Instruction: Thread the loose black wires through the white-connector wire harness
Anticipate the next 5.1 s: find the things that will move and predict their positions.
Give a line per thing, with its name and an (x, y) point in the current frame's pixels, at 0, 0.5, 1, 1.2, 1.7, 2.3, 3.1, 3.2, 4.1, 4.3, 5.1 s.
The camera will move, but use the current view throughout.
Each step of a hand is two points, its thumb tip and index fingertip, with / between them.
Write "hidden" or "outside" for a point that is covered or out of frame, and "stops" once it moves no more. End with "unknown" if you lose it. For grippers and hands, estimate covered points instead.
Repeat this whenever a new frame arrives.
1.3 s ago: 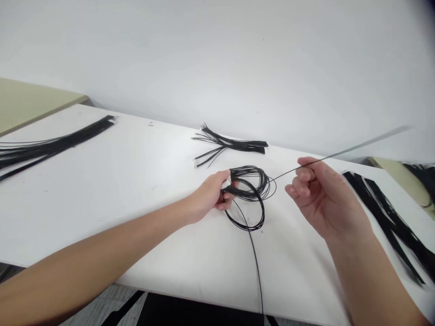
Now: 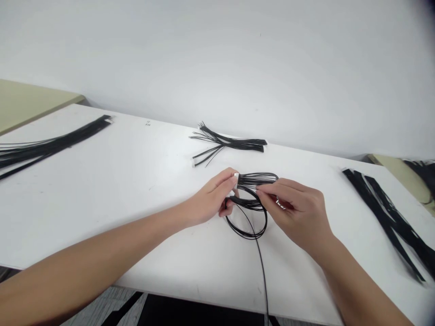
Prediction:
black wire harness with white connectors: (249, 197) (249, 202) (246, 177) (241, 169) (239, 172) (247, 186) (253, 190) (253, 191) (250, 209) (250, 211) (248, 207)
left hand: (238, 178)/(236, 189) (240, 177)/(237, 190) (222, 164)/(219, 178) (220, 163)/(216, 172) (218, 167)/(220, 172) (229, 165)/(227, 179) (234, 173)/(237, 182) (234, 171)/(236, 182) (243, 178)/(239, 194) (244, 180)/(241, 195) (241, 172)/(241, 191)
right hand: (265, 193)/(259, 197) (262, 196)/(254, 202) (296, 180)/(291, 178) (268, 195)/(258, 197) (279, 194)/(281, 191) (311, 167)/(311, 163) (272, 192)/(280, 202) (272, 190)/(276, 199) (259, 196)/(255, 199) (260, 197)/(254, 202) (257, 187)/(258, 175)

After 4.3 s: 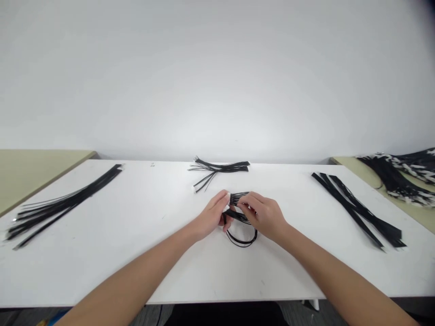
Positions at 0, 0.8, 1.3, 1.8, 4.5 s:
black wire harness with white connectors: (239, 216) (237, 213) (253, 187) (253, 196) (372, 217)
left hand: (231, 195)/(232, 206) (227, 190)/(230, 202) (227, 192)/(227, 198) (222, 186)/(222, 194) (95, 171)/(73, 160)
right hand: (244, 204)/(241, 209) (242, 198)/(242, 190) (284, 172)/(276, 177) (292, 172)/(283, 184) (326, 180)/(338, 178)

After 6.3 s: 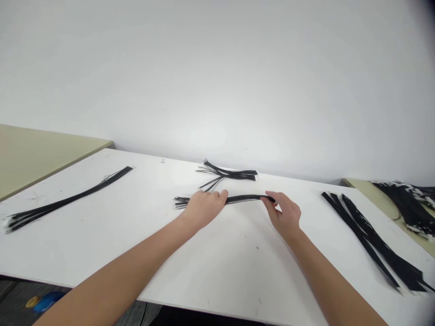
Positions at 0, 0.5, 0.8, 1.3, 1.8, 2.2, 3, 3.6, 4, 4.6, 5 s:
black wire harness with white connectors: (230, 199) (226, 194) (226, 200) (196, 216) (220, 224) (221, 212) (218, 199) (217, 193) (220, 192) (221, 195) (222, 199)
left hand: (217, 201)/(218, 202) (216, 194)/(213, 194) (228, 203)/(219, 196) (240, 212)/(247, 215) (218, 181)/(219, 175) (204, 174)/(201, 170) (182, 169)/(189, 169) (190, 165)/(195, 168) (197, 165)/(199, 169) (204, 168)/(208, 174) (208, 173)/(213, 178)
right hand: (264, 199)/(265, 195) (265, 204)/(266, 202) (259, 204)/(260, 203) (249, 208)/(247, 207) (242, 208)/(236, 211) (236, 220)/(234, 223) (244, 234)/(251, 235) (262, 200)/(266, 201) (274, 192)/(275, 194) (290, 188)/(290, 193) (298, 201)/(297, 200)

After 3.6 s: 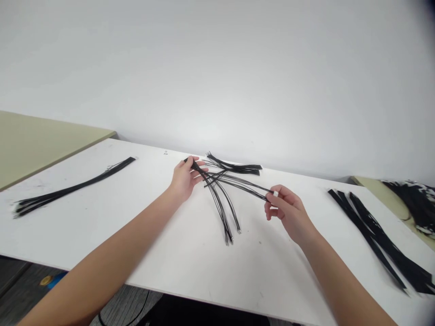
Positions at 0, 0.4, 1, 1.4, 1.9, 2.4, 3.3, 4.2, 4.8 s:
black wire harness with white connectors: (220, 186) (224, 185) (224, 188) (226, 192) (217, 195) (221, 201) (224, 231) (221, 232) (220, 224)
left hand: (192, 156)/(197, 159) (200, 156)/(201, 161) (207, 160)/(211, 166) (211, 165)/(216, 171) (198, 155)/(207, 162) (197, 157)/(203, 161) (238, 204)/(235, 205) (234, 196)/(227, 194) (226, 182)/(229, 184)
right hand: (267, 194)/(271, 196) (281, 186)/(280, 188) (297, 183)/(297, 188) (307, 196)/(306, 195) (236, 274)/(231, 258) (253, 210)/(247, 192) (251, 213)/(248, 215) (248, 215)/(254, 222) (253, 211)/(255, 215)

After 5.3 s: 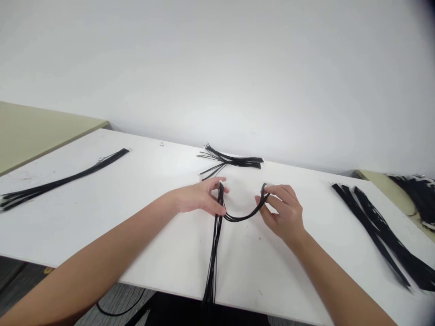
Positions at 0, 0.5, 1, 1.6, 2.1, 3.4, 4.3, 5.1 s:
black wire harness with white connectors: (222, 220) (230, 210) (236, 202) (229, 184) (229, 182) (247, 238) (251, 234) (252, 234)
left hand: (227, 212)/(230, 181) (214, 222)/(235, 189) (218, 205)/(230, 195) (217, 170)/(215, 177) (207, 160)/(217, 170) (241, 210)/(239, 208) (241, 193)/(237, 201) (238, 188)/(235, 197)
right hand: (260, 198)/(261, 204) (276, 186)/(275, 192) (286, 182)/(286, 193) (285, 187)/(294, 201) (280, 230)/(271, 215) (264, 193)/(266, 176) (274, 186)/(269, 211) (254, 205)/(248, 213)

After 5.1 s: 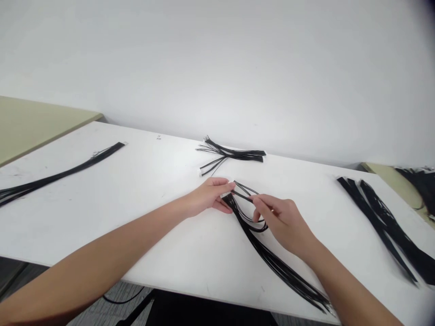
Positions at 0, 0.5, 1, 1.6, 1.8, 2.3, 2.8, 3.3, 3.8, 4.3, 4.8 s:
black wire harness with white connectors: (253, 232) (249, 228) (245, 232) (250, 238) (251, 237) (252, 235) (256, 234) (264, 229) (253, 221) (250, 217) (246, 219)
left hand: (238, 183)/(235, 192) (235, 178)/(228, 189) (239, 183)/(229, 193) (243, 190)/(229, 202) (242, 189)/(227, 201) (239, 185)/(223, 196) (240, 183)/(225, 195) (240, 181)/(228, 194) (233, 174)/(228, 185) (230, 171)/(226, 185) (244, 182)/(230, 193)
right hand: (255, 201)/(249, 210) (259, 195)/(247, 202) (240, 221)/(244, 216) (240, 230)/(251, 228) (246, 223)/(248, 225) (249, 215)/(249, 220) (255, 208)/(253, 216) (252, 206)/(251, 207) (246, 209)/(243, 208) (247, 204)/(242, 199) (258, 189)/(258, 192)

